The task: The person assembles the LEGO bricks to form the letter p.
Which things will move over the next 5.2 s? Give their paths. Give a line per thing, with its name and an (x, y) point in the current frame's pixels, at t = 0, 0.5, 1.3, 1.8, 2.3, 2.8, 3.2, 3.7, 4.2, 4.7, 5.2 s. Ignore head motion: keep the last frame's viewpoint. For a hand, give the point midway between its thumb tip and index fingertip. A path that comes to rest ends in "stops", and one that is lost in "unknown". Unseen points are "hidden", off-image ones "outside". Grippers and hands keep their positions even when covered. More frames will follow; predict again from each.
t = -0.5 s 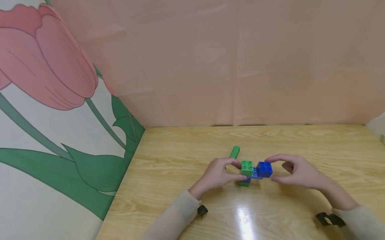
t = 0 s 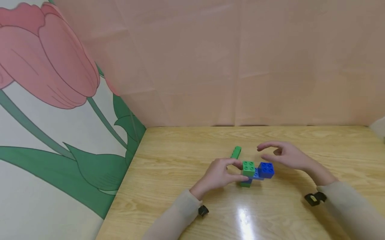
flat green 2x4 LEGO brick: (236, 153) (236, 153) (236, 153) (237, 153) (239, 157) (241, 154) (248, 148) (253, 147) (257, 154) (256, 160) (256, 164)
right hand: (268, 153) (251, 148) (243, 149) (246, 152) (249, 157) (250, 155) (256, 150) (263, 150) (267, 157) (267, 164) (267, 168)

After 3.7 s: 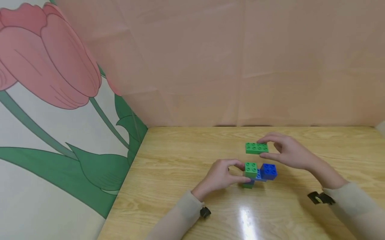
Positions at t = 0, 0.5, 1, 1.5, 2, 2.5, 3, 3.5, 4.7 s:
flat green 2x4 LEGO brick: (256, 148) (260, 155) (259, 161) stops
right hand: (266, 150) (270, 158) (270, 165) (270, 169) (266, 166) (264, 167) (264, 167) (264, 167) (279, 172)

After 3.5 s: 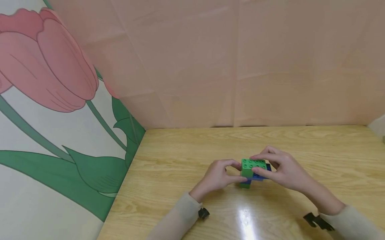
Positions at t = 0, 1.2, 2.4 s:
flat green 2x4 LEGO brick: (254, 165) (254, 163) (247, 146)
dark blue 2x2 LEGO brick: (268, 169) (268, 169) (258, 156)
green and blue LEGO stack: (247, 177) (248, 175) (242, 167)
left hand: (253, 175) (254, 172) (248, 161)
right hand: (260, 167) (275, 171) (265, 154)

